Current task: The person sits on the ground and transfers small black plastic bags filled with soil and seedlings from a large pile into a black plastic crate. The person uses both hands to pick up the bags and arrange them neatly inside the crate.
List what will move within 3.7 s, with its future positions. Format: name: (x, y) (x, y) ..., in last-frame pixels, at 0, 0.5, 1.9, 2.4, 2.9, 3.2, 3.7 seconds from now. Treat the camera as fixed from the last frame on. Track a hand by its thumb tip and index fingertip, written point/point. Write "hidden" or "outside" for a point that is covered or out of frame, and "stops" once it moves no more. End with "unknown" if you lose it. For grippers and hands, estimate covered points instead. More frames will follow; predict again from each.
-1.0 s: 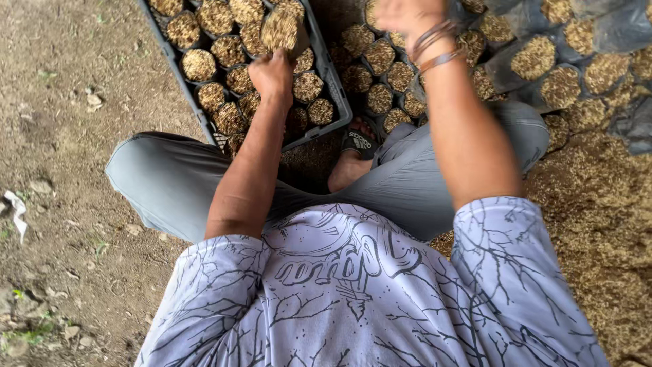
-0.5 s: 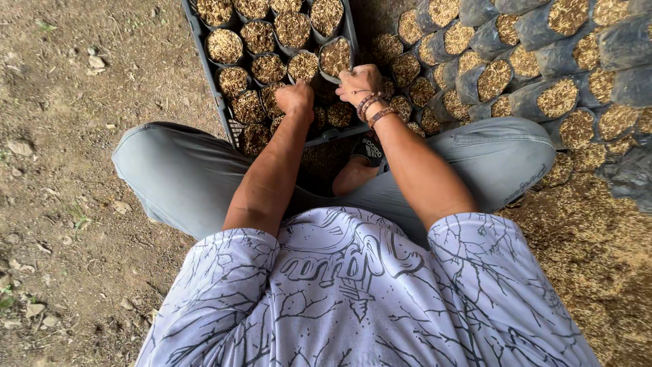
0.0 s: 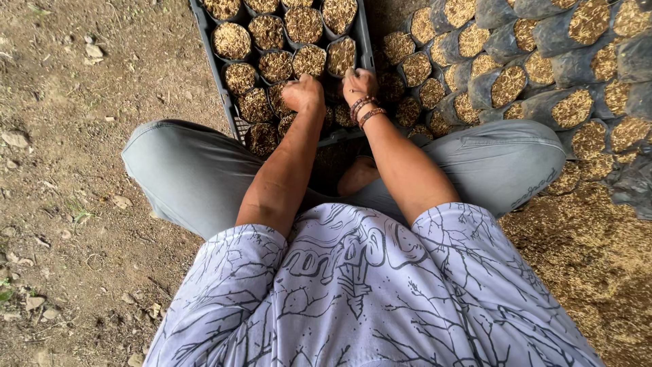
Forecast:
soil-filled black plastic bag: (309, 62) (311, 66) (351, 79) stops
soil-filled black plastic bag: (341, 57) (344, 54) (394, 69) stops
soil-filled black plastic bag: hidden hidden (566, 117) (538, 108) (471, 82) (397, 101) (350, 129)
soil-filled black plastic bag: hidden hidden hidden (566, 147) (538, 122) (516, 104) (382, 117)
left hand: (313, 84)/(308, 91) (317, 68)/(315, 85) (546, 120)/(521, 116) (510, 118)/(503, 110) (440, 85)/(441, 74) (387, 90)/(381, 84) (340, 109)/(336, 110)

